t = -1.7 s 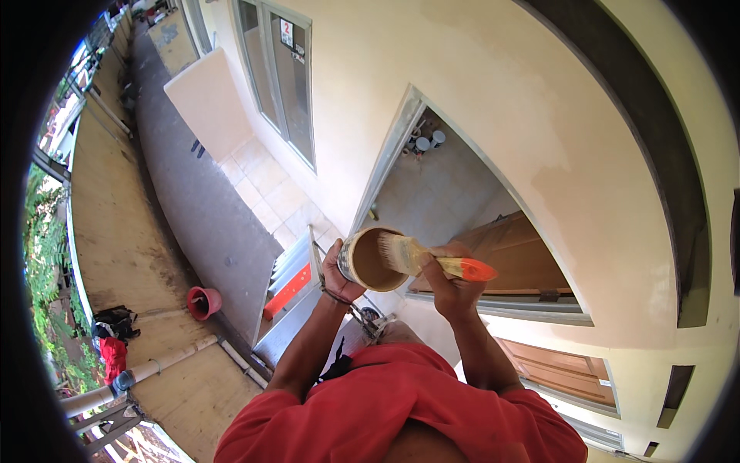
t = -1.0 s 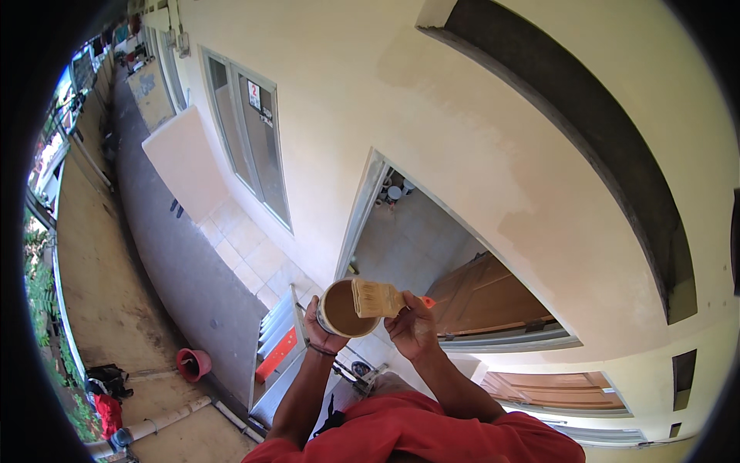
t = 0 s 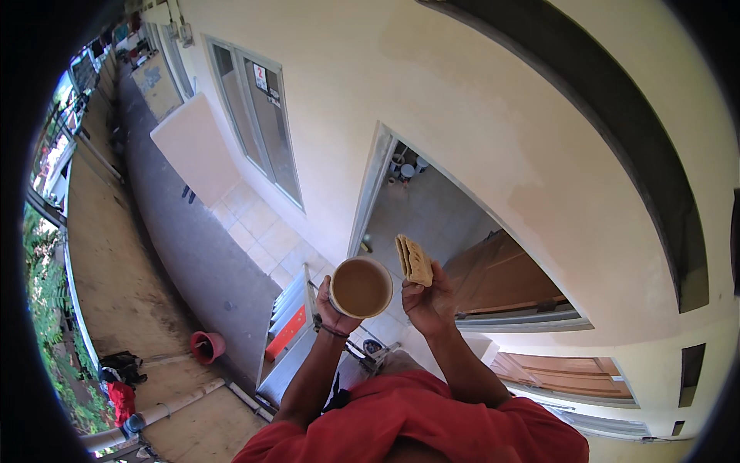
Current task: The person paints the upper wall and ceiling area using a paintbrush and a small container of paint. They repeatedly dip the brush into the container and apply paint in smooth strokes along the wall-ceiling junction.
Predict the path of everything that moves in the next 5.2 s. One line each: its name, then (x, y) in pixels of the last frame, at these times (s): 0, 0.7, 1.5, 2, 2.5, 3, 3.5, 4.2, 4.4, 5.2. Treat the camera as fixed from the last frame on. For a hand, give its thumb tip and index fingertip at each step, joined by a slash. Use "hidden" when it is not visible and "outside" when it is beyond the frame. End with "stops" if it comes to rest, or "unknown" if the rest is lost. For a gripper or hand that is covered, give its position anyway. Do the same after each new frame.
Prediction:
small round paint container: (360, 288) (328, 320) (325, 328) (328, 331) (320, 329) (321, 332) (319, 329) (318, 330) (319, 331) (326, 328)
paintbrush with orange-tipped handle: (417, 265) (433, 120) (391, 86) (530, 199) (407, 110) (537, 197) (427, 125) (585, 238) (548, 189) (408, 64)
left hand: (326, 275)/(352, 264) (295, 305)/(319, 288) stops
right hand: (438, 265)/(423, 256) (424, 120)/(430, 115) (387, 89)/(385, 82) (519, 189)/(519, 181) (401, 111)/(396, 97) (527, 192)/(524, 188) (415, 129)/(412, 115) (582, 225)/(584, 223) (542, 178)/(540, 166) (399, 65)/(395, 59)

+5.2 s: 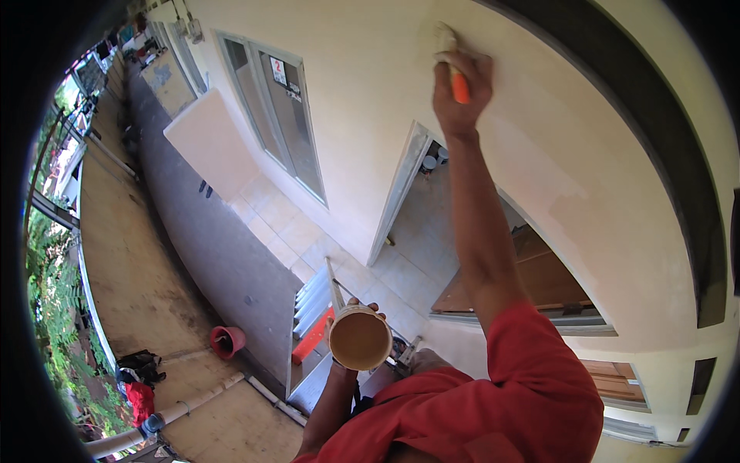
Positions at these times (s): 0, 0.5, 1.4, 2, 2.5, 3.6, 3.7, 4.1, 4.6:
small round paint container: (360, 338) (360, 339) (359, 338) (357, 338) (342, 334) (345, 333) (344, 332) (340, 330) (345, 334)
paintbrush with orange-tipped handle: (452, 63) (463, 55) (551, 106) (411, 14) (612, 173) (482, 168) (514, 175) (559, 236) (567, 245)
right hand: (441, 63)/(438, 57) (445, 50)/(445, 44) (539, 98)/(538, 83) (400, 16)/(396, 11) (605, 165)/(611, 163) (468, 170)/(474, 164) (503, 176)/(508, 172) (552, 231)/(559, 229) (557, 234)/(564, 227)

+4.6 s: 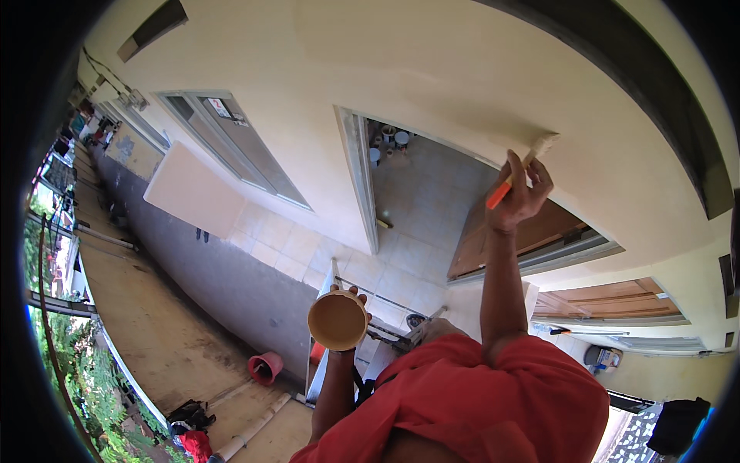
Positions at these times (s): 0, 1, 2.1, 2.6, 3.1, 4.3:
small round paint container: (338, 321) (342, 320) (359, 300) (357, 305) (355, 305) (343, 298)
paintbrush with orange-tipped handle: (523, 169) (455, 115) (387, 288) (351, 305) (361, 292) (382, 309)
right hand: (509, 161)/(511, 151) (447, 120)/(447, 111) (399, 280)/(394, 269) (350, 309)/(347, 300) (363, 288)/(356, 281) (414, 313)/(416, 299)

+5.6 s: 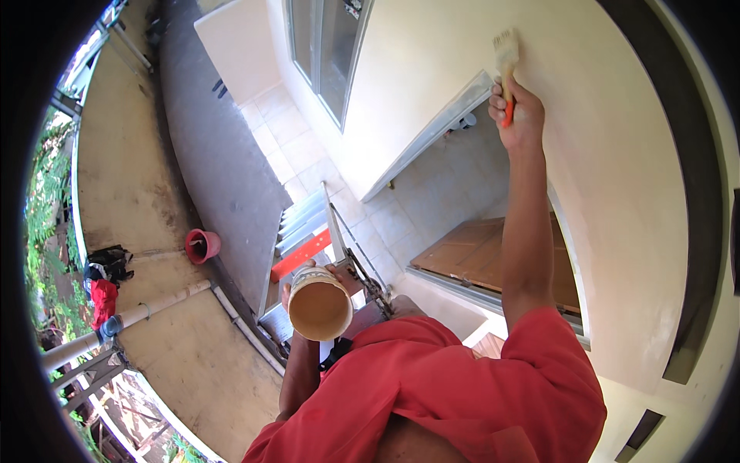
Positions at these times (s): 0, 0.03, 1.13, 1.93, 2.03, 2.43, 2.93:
small round paint container: (319, 306) (319, 305) (316, 301) (306, 296) (306, 296) (308, 297) (290, 286)
paintbrush with orange-tipped handle: (506, 76) (506, 74) (502, 68) (543, 183) (532, 159) (492, 114) (560, 241)
left hand: (285, 282)/(312, 260) (285, 282)/(312, 260) (285, 276)/(313, 255) (283, 274)/(311, 251) (282, 275)/(311, 251) (283, 276)/(311, 253) (282, 269)/(304, 247)
right hand: (517, 82)/(505, 86) (517, 81)/(506, 84) (502, 69)/(499, 77) (544, 174)/(535, 171) (533, 149)/(525, 146) (501, 113)/(484, 114) (568, 245)/(555, 242)

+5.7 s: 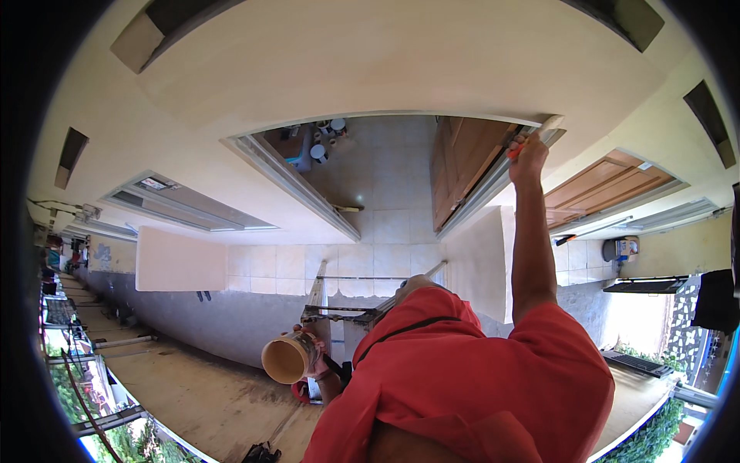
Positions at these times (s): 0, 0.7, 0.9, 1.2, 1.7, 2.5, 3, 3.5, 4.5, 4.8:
small round paint container: (289, 358) hidden hidden hidden hidden (302, 361) (307, 364) (310, 362) (322, 354) (322, 349)
paintbrush with orange-tipped handle: (535, 135) (559, 139) (485, 130) (517, 144) (365, 133) (427, 119) (273, 142) (249, 175) (251, 160) (227, 137)
right hand: (531, 130)/(522, 132) (552, 138)/(545, 143) (480, 144)/(474, 154) (513, 144)/(500, 151) (358, 129)/(354, 144) (424, 110)/(413, 122) (264, 136)/(262, 148) (243, 181)/(254, 190) (246, 159)/(254, 166) (223, 136)/(228, 141)

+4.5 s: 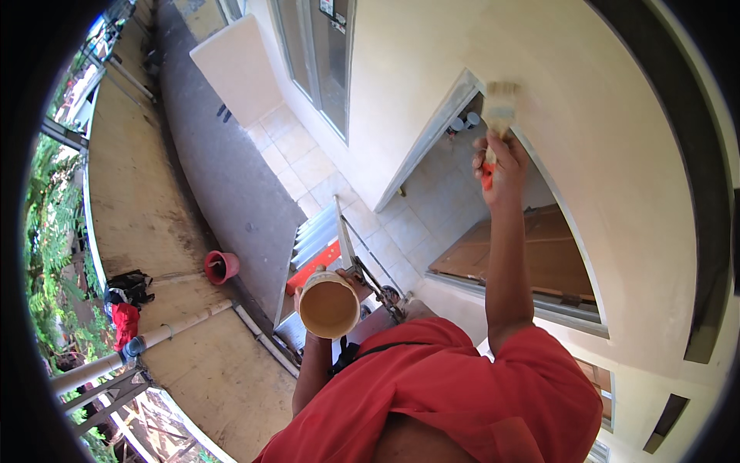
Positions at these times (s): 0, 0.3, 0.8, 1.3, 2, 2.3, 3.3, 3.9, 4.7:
paintbrush with orange-tipped handle: (495, 132) (476, 75) (541, 157) (469, 91) (483, 126) (480, 90) (520, 146) (482, 64) (549, 159)
right hand: (497, 127)/(488, 135) (476, 71)/(471, 77) (548, 160)/(535, 159) (474, 87)/(465, 96) (474, 132)/(477, 133) (474, 92)/(476, 97) (527, 146)/(513, 150) (483, 58)/(476, 68) (551, 148)/(542, 144)

